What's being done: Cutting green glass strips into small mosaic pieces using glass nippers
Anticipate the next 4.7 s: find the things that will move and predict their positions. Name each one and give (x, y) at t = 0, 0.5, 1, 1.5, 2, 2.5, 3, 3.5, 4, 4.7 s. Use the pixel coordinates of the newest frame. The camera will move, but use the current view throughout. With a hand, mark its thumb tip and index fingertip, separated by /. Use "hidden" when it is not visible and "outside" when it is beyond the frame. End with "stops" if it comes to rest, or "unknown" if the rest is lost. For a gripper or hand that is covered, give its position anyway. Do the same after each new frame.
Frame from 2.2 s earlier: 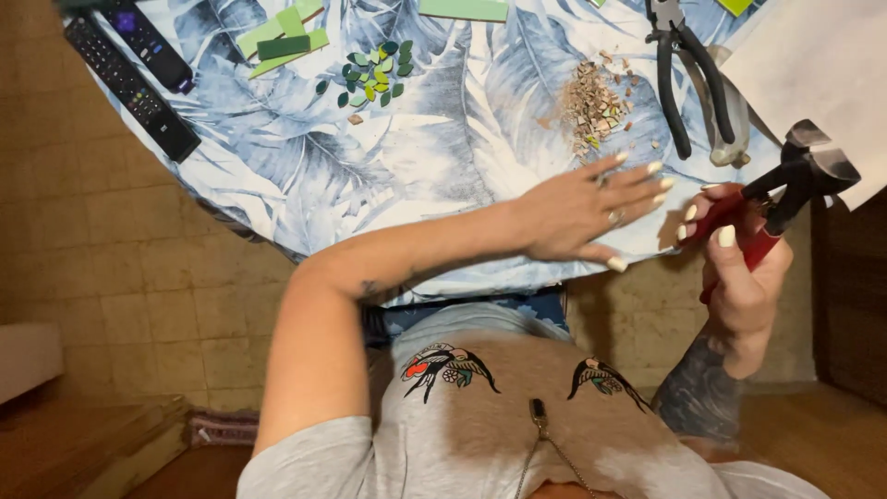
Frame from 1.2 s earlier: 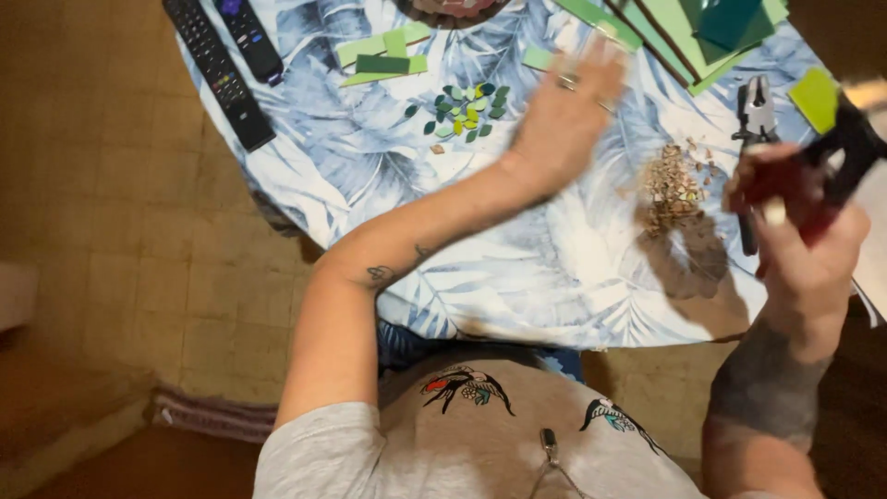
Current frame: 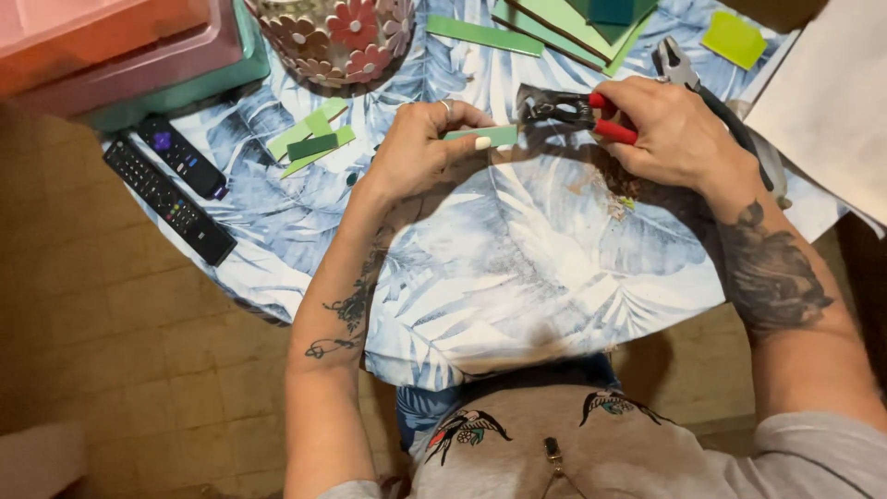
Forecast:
red-handled tile nippers: (571, 111) (565, 130) (562, 136) (563, 136) (574, 122) (657, 45) (667, 35) (631, 51) (596, 87) (582, 111)
pale green tile strip with tan back: (481, 137) (482, 149) (482, 150) (483, 150) (484, 146) (463, 109) (444, 75) stops
left hand: (484, 137)/(494, 134) (487, 149)/(501, 150) (487, 151)/(501, 151) (500, 149)/(503, 153) (498, 145)/(503, 149) (480, 80)/(478, 66) (590, 87)/(572, 58) (552, 152)/(530, 153) (490, 123)/(491, 100) (486, 120)/(483, 106)
right hand: (612, 141)/(601, 104) (613, 156)/(596, 107) (611, 161)/(591, 112) (619, 156)/(604, 127) (627, 140)/(617, 121) (663, 71)/(671, 53) (654, 66)/(672, 46) (632, 87)/(643, 65) (620, 128)/(618, 93) (623, 148)/(607, 104)

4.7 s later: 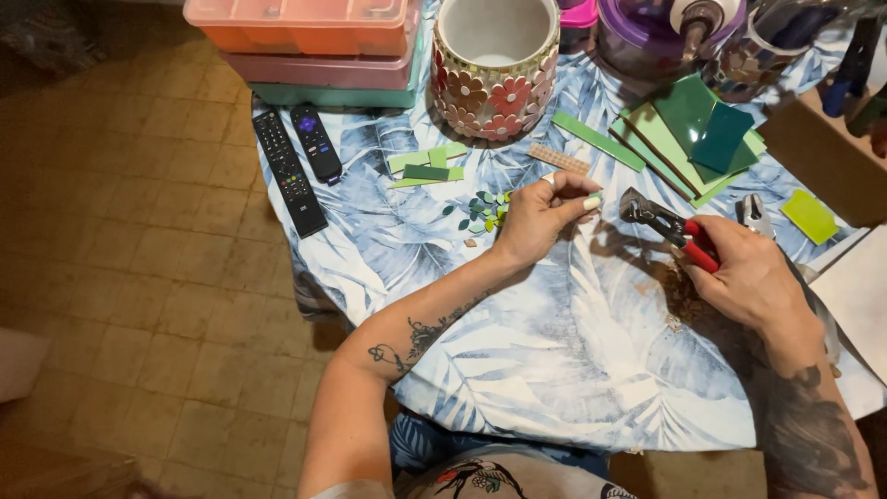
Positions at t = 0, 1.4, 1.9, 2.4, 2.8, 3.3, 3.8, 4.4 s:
red-handled tile nippers: (669, 227) (725, 228) (652, 259) (645, 249) (705, 236) (658, 228) (643, 236) (646, 235)
small green tile piece: (596, 198) (588, 187) (586, 185) (580, 178) (589, 182) (593, 186) (601, 196) (603, 200)
left hand: (595, 203)/(596, 192) (583, 192)/(586, 178) (581, 193)/(582, 179) (579, 184)/(582, 168) (583, 187)/(588, 173) (587, 186)/(593, 174) (594, 195)/(599, 183) (597, 198)/(600, 189)
right hand: (698, 269)/(694, 229) (690, 250)/(663, 239) (627, 284)/(619, 254) (621, 280)/(620, 260) (682, 256)/(682, 256) (671, 260)/(676, 231) (655, 266)/(658, 230) (658, 264)/(661, 229)

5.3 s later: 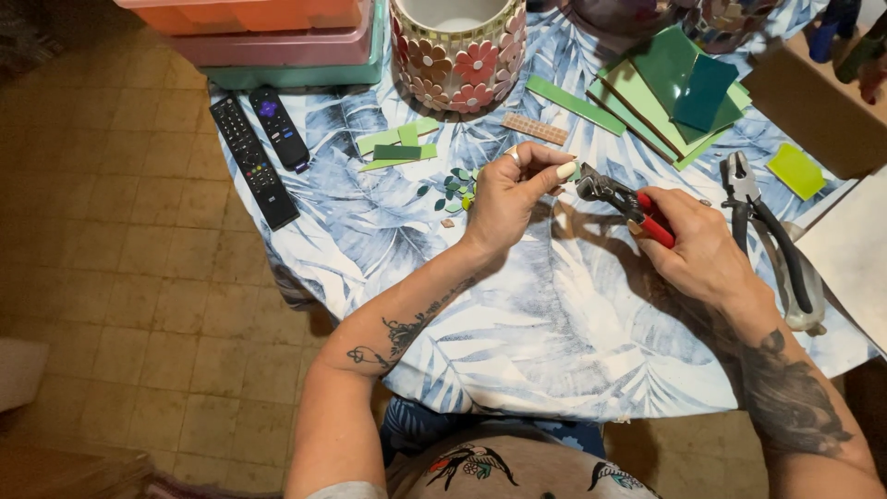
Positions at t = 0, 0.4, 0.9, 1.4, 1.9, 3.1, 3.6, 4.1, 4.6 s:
small green tile piece: (575, 171) (574, 171) (578, 176) (580, 179) (579, 188) (577, 192) (576, 197) (576, 195) (573, 189)
left hand: (567, 171)/(570, 162) (566, 169)/(570, 163) (570, 175)/(573, 168) (574, 180)/(577, 171) (573, 186)/(567, 197) (571, 185)/(562, 203) (570, 189)/(564, 206) (570, 190)/(567, 205) (568, 183)/(557, 201)
right hand: (638, 233)/(638, 196) (636, 233)/(635, 196) (638, 234)/(638, 196) (641, 232)/(641, 208) (645, 241)/(641, 209) (648, 243)/(646, 212) (650, 244)/(651, 225) (659, 243)/(662, 231) (635, 243)/(635, 203)

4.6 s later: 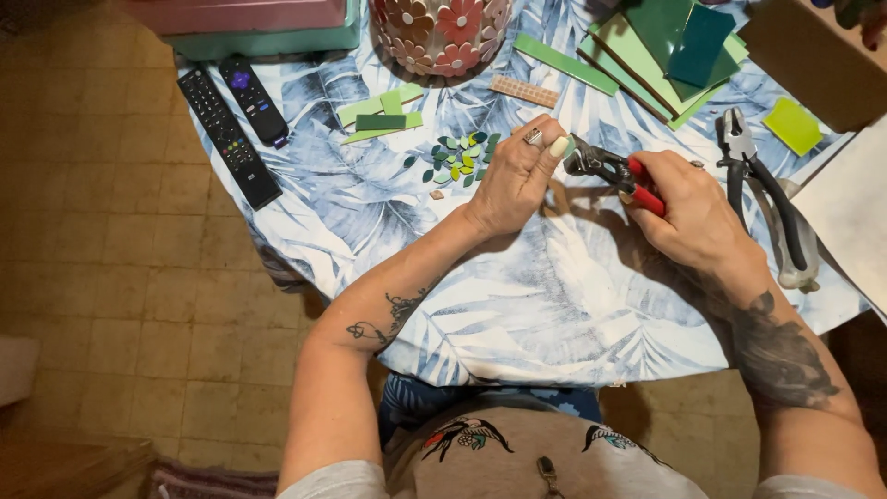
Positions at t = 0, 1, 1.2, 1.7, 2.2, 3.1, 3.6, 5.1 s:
small green tile piece: (567, 147) (566, 152) (568, 154) (565, 153) (566, 158) (569, 169) (568, 165) (571, 161)
left hand: (561, 140)/(550, 161) (560, 146)/(554, 166) (561, 149)/(557, 167) (558, 147)/(553, 168) (560, 150)/(546, 168) (567, 161)/(551, 174) stops
right hand: (631, 204)/(631, 162) (637, 208)/(632, 168) (641, 207)/(637, 175) (650, 207)/(647, 191) (640, 209)/(630, 162) (636, 210)/(631, 176) (654, 209)/(650, 194) (643, 209)/(641, 183)

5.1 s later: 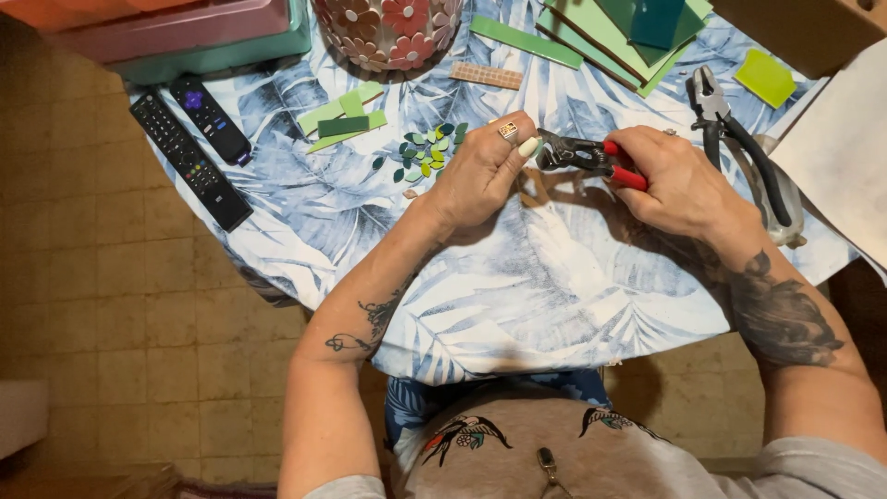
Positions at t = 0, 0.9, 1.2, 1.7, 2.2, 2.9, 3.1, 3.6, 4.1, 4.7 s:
red-handled tile nippers: (589, 157) (588, 158) (585, 163) (585, 168) (586, 166) (587, 168) (587, 167) (610, 133) (600, 140) (593, 152)
small green tile piece: (536, 147) (533, 150) (533, 159) (531, 167) (531, 166) (534, 170) (532, 167) (531, 153) (529, 139) (527, 146)
left hand: (531, 141)/(523, 159) (525, 146)/(515, 163) (529, 153)/(508, 169) (525, 162)/(509, 169) (527, 158)/(509, 169) (522, 163)/(515, 170) (529, 158)/(508, 173) (534, 156)/(522, 174) (520, 133)/(529, 132) (510, 135)/(522, 137)
right hand: (621, 184)/(616, 157) (621, 184)/(609, 147) (617, 190)/(601, 140) (619, 194)/(603, 148) (615, 191)/(602, 147) (624, 192)/(605, 154) (632, 192)/(621, 169) (624, 172)/(612, 141) (617, 168)/(610, 140) (610, 175)/(602, 139)

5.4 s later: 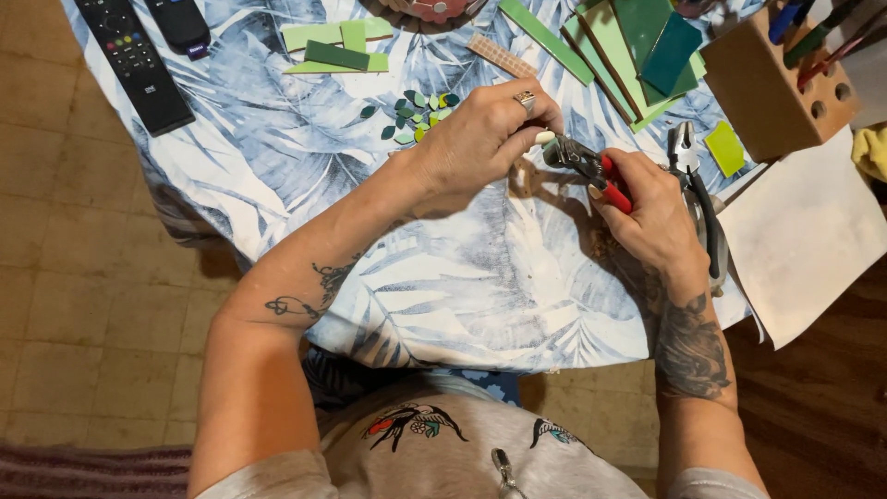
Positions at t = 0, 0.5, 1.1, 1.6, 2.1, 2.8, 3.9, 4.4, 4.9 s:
left hand: (542, 125)/(558, 131) (545, 121)/(533, 133) (542, 134)/(545, 150) (549, 136)/(552, 151) (551, 140)/(553, 155) (555, 132)/(526, 172) (554, 136)/(532, 159) (557, 136)/(537, 155) (529, 150)/(512, 151)
right hand: (604, 199)/(600, 159) (606, 201)/(601, 175) (604, 204)/(600, 157) (610, 209)/(603, 163) (612, 205)/(608, 176) (604, 198)/(606, 159) (608, 198)/(602, 163) stops

